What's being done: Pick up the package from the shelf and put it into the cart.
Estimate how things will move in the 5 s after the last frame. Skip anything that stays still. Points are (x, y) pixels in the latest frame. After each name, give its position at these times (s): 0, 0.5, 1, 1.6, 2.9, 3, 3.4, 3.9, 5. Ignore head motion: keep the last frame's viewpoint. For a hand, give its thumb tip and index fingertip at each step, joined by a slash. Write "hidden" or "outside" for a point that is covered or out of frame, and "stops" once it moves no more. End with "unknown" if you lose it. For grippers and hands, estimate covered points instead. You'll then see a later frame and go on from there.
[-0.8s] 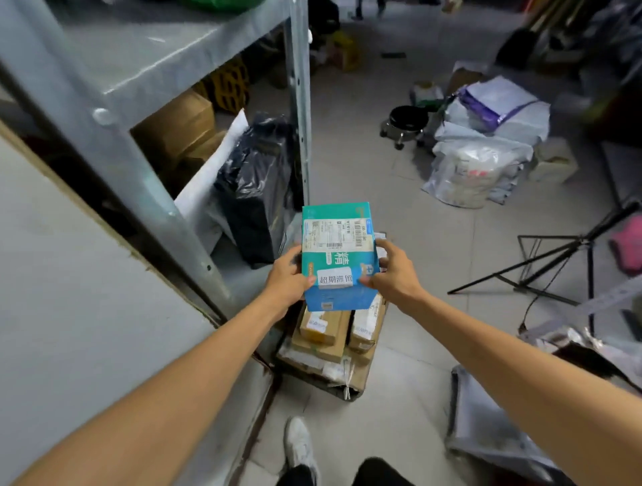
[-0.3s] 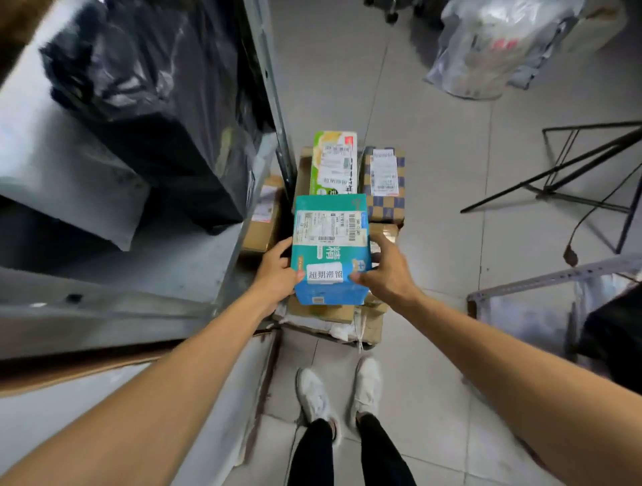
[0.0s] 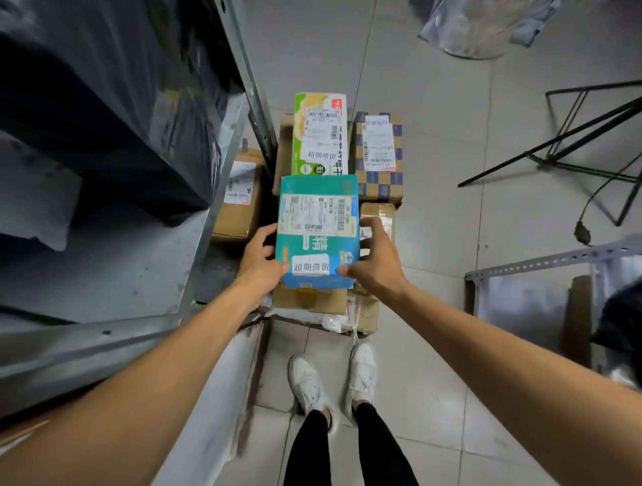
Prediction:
left hand: (286, 265)/(278, 226) (286, 252)/(280, 206) (293, 108)/outside unknown
right hand: (338, 269)/(355, 230) (350, 257)/(362, 219) (480, 88)/outside unknown

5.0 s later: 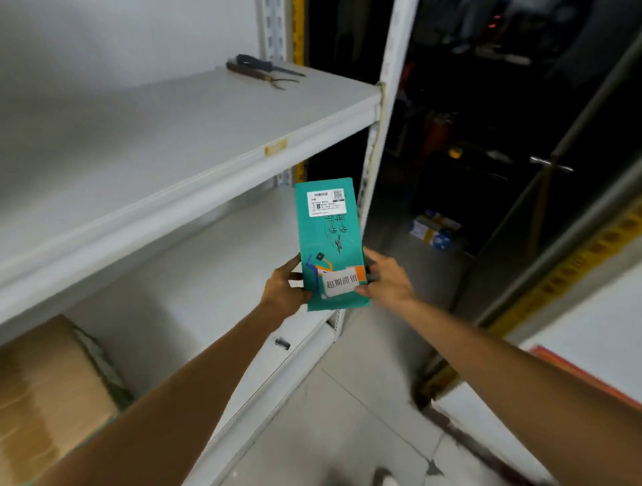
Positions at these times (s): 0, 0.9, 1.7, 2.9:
long teal green box: (331, 243) outside outside outside
left hand: (312, 293)/(304, 257) outside outside outside
right hand: (352, 291)/(351, 248) outside unknown

